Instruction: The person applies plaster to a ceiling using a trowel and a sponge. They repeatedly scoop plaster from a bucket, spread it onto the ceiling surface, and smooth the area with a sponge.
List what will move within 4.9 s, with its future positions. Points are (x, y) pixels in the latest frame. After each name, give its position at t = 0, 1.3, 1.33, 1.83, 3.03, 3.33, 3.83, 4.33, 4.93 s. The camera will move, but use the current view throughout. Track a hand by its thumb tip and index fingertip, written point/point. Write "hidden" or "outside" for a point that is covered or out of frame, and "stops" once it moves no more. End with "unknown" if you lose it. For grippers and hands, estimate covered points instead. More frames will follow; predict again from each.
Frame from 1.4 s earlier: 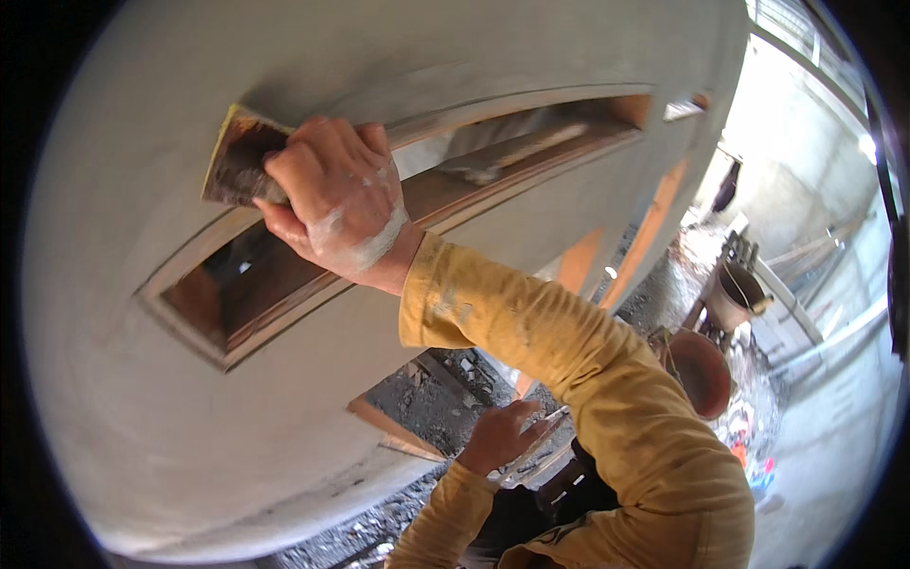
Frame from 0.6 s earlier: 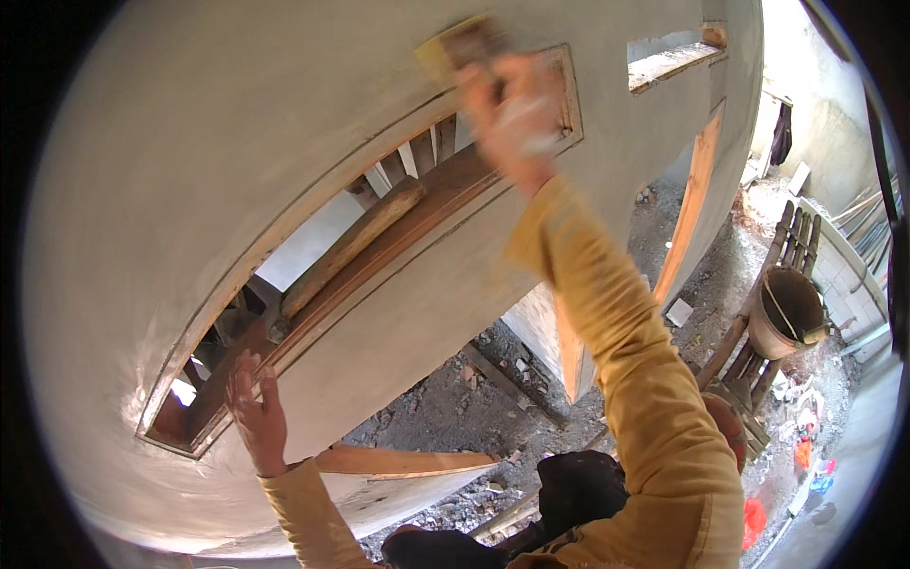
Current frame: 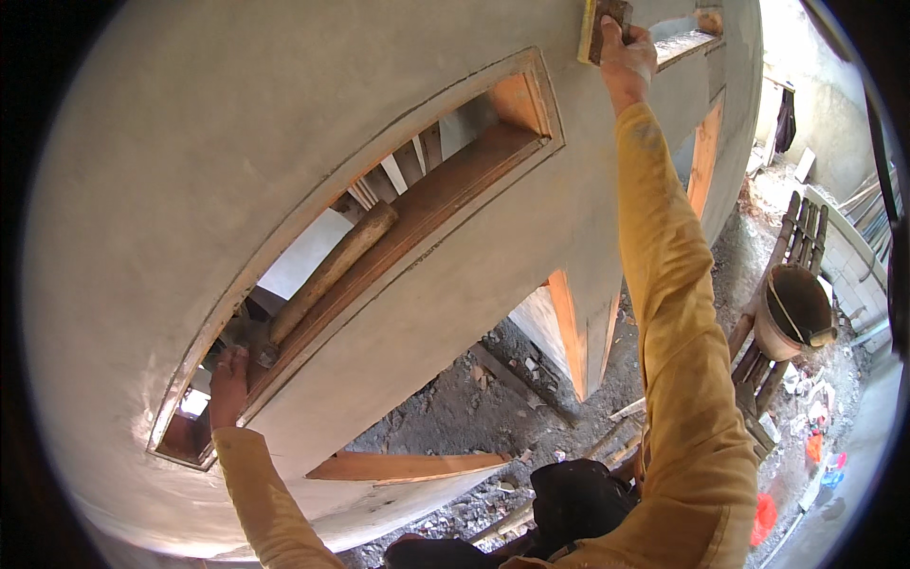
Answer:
yellow sponge float with dark handle: (604, 28) (692, 410) (704, 427) (685, 465) (694, 467) stops
white rectangular plastering trowel: hidden (740, 441) (740, 441) (740, 441) (787, 411) (725, 486) (762, 500) (736, 261) (549, 259)
left hand: (240, 350)/(233, 346) (208, 323)/(209, 320) (206, 323)/(206, 320) (211, 315)/(213, 313) (214, 316)/(213, 322) (212, 323)/(213, 325) (239, 331)/(241, 331) (365, 441)/(336, 397) (526, 284)/(521, 265)
right hand: (587, 23)/(598, 33) (706, 396)/(708, 387) (719, 414)/(721, 407) (678, 473)/(684, 471) (782, 432)/(796, 402) (688, 481)/(694, 447) (745, 478)/(758, 453) (736, 267)/(752, 243) (555, 236)/(565, 219)

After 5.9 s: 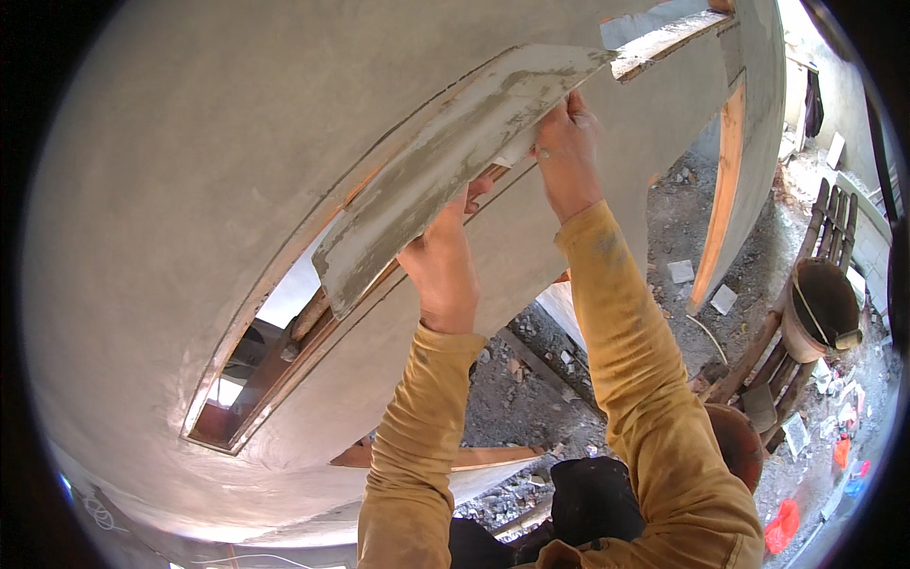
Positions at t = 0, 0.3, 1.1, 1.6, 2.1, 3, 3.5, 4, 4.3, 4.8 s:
white rectangular plastering trowel: (452, 164) (449, 160) (438, 154) (416, 166) (367, 209) (285, 306) (246, 360) (223, 395) (215, 411) (205, 428)
left hand: (458, 174)/(437, 155) (460, 167)/(442, 150) (460, 141)/(449, 128) (424, 162)/(413, 151) (363, 219)/(358, 200) (270, 338)/(270, 317) (233, 391)/(240, 370) (214, 423)/(221, 402) (208, 437)/(211, 418) (201, 450)/(206, 438)
right hand: (549, 95)/(533, 92) (545, 78)/(530, 86) (539, 74)/(523, 80) (517, 88)/(505, 90) (467, 124)/(462, 125) (341, 237)/(350, 229) (276, 310)/(288, 293) (235, 367)/(259, 349) (226, 388)/(246, 370) (214, 410)/(225, 389)

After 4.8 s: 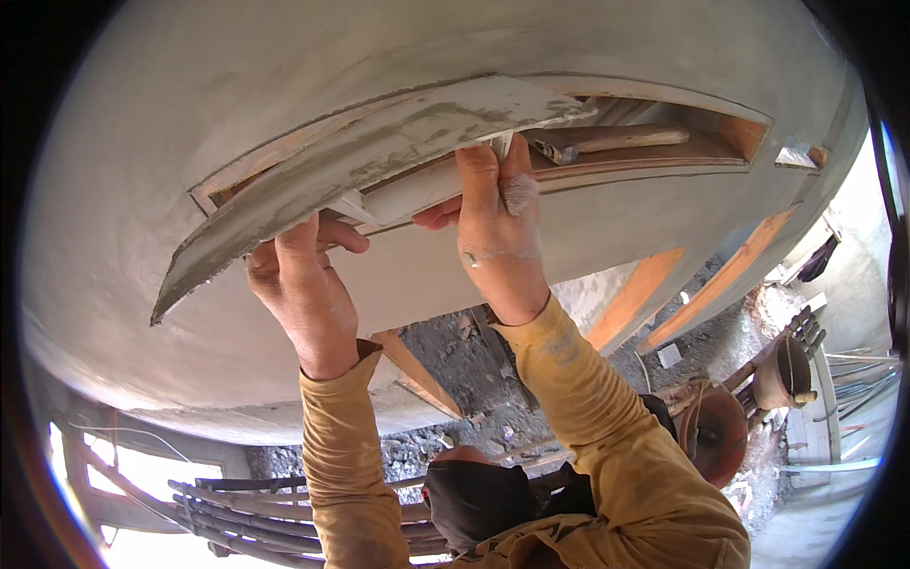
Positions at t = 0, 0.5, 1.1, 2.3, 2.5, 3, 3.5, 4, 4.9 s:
white rectangular plastering trowel: (355, 164) (257, 204) (159, 273) (343, 150) (276, 175) (276, 166) (273, 166) (264, 156) (277, 142)
left hand: (296, 206)/(307, 192) (195, 260)/(216, 245) (127, 324)/(141, 313) (539, 365)/(556, 361) (541, 362)/(553, 358) (529, 362)/(539, 355) (524, 359)/(538, 356) (524, 359)/(537, 353) (511, 356)/(527, 353)
right hand: (472, 133)/(464, 126) (324, 176)/(339, 170) (194, 244)/(217, 241) (332, 232)/(335, 202) (282, 231)/(268, 204) (278, 219)/(265, 193) (275, 220)/(277, 201) (275, 220)/(279, 196) (288, 210)/(295, 176)

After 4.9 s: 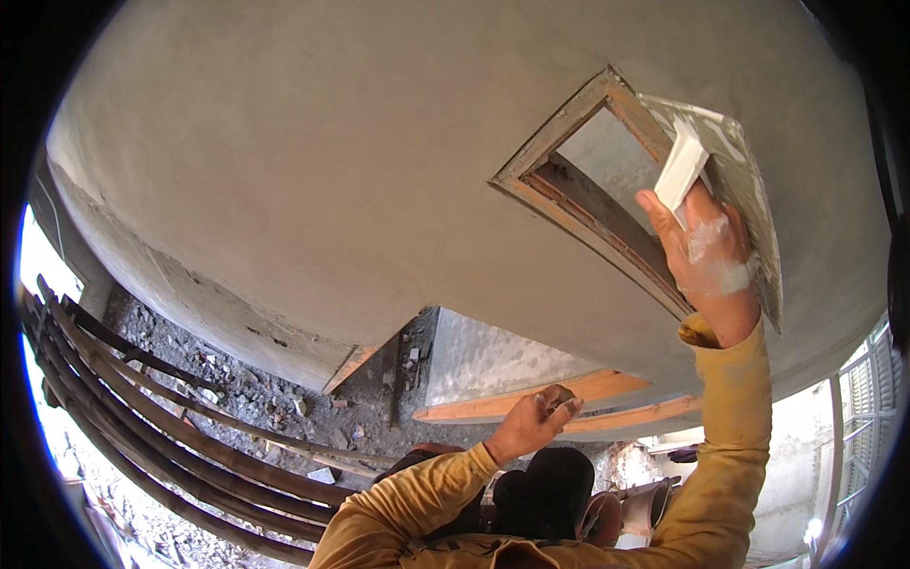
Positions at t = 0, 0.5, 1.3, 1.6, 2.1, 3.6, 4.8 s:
white rectangular plastering trowel: (722, 192) (706, 169) (725, 195) (707, 175) (696, 175) (532, 310) (537, 196)
left hand: (576, 403)/(571, 405) (577, 404)/(570, 406) (573, 402)/(567, 403) (576, 403)/(570, 404) (570, 400)/(566, 400) (476, 424)/(442, 346) (491, 356)/(438, 226)
right hand: (641, 200)/(668, 192) (619, 181)/(652, 180) (639, 202)/(669, 202) (618, 181)/(652, 183) (612, 181)/(646, 187) (590, 298)/(572, 261) (635, 150)/(589, 152)

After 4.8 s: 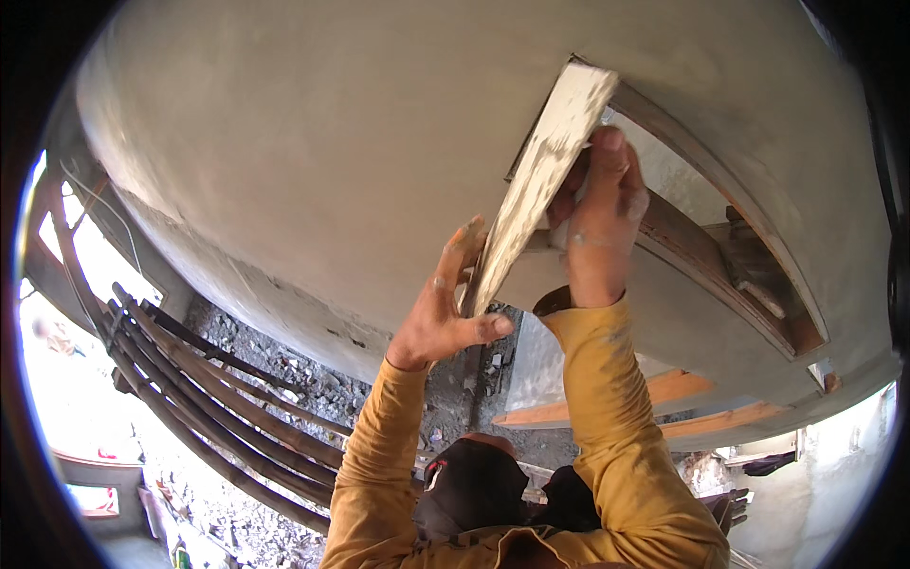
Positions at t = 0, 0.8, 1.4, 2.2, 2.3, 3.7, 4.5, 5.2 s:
white rectangular plastering trowel: (540, 185) (506, 176) (506, 174) (502, 182) (500, 182) (471, 226) (560, 184) (548, 223)
left hand: (513, 329)/(474, 221) (482, 317)/(469, 212) (479, 318)/(466, 213) (474, 326)/(460, 219) (473, 325)/(459, 218) (449, 346)/(437, 254) (533, 323)/(498, 224) (516, 348)/(486, 255)
right hand: (609, 128)/(583, 139) (586, 113)/(566, 122) (591, 117)/(567, 123) (583, 126)/(558, 131) (584, 125)/(558, 130) (525, 181)/(525, 182) (631, 133)/(601, 130) (605, 176)/(585, 168)

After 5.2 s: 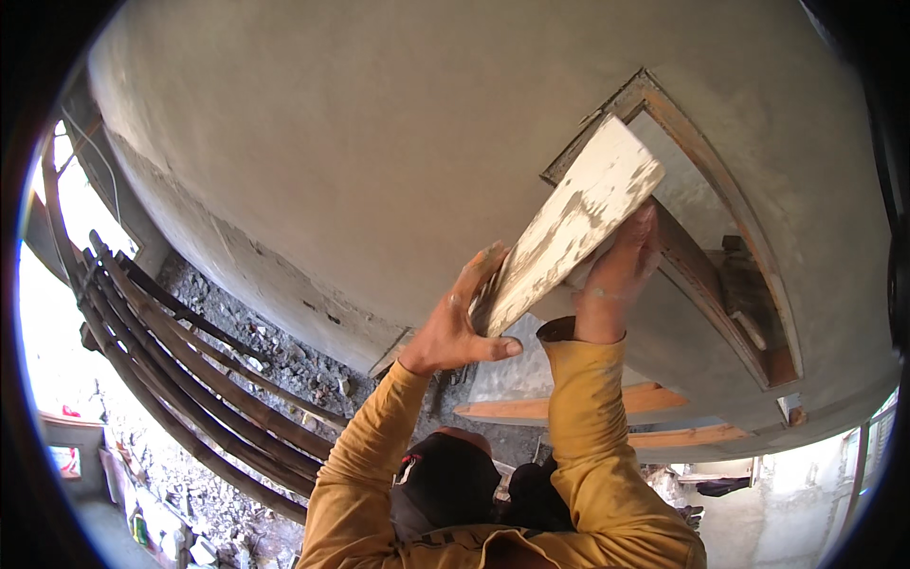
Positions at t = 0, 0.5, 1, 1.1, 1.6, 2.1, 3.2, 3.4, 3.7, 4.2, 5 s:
yellow sponge float with dark handle: hidden hidden hidden hidden hidden hidden (562, 553) hidden hidden hidden (748, 241)
white rectangular plastering trowel: (572, 228) (533, 238) (555, 218) (536, 236) (491, 260) (541, 354) (592, 420) (585, 414) (565, 428) (523, 429) (518, 439)
left hand: (518, 351)/(493, 249) (495, 355)/(473, 257) (507, 342)/(483, 239) (496, 352)/(474, 255) (431, 335)/(443, 288) (522, 379)/(507, 335) (591, 427)/(594, 401) (570, 440)/(584, 418) (571, 447)/(585, 416) (568, 465)/(581, 427) (548, 488)/(561, 436)
right hand: (645, 194)/(619, 180) (596, 206)/(580, 197) (625, 185)/(600, 178) (604, 203)/(584, 193) (497, 318)/(511, 281) (514, 386)/(527, 362) (560, 553)/(565, 546) (583, 532)/(589, 524) (555, 482)/(553, 472) (542, 403)/(536, 402) (741, 269)/(775, 247)

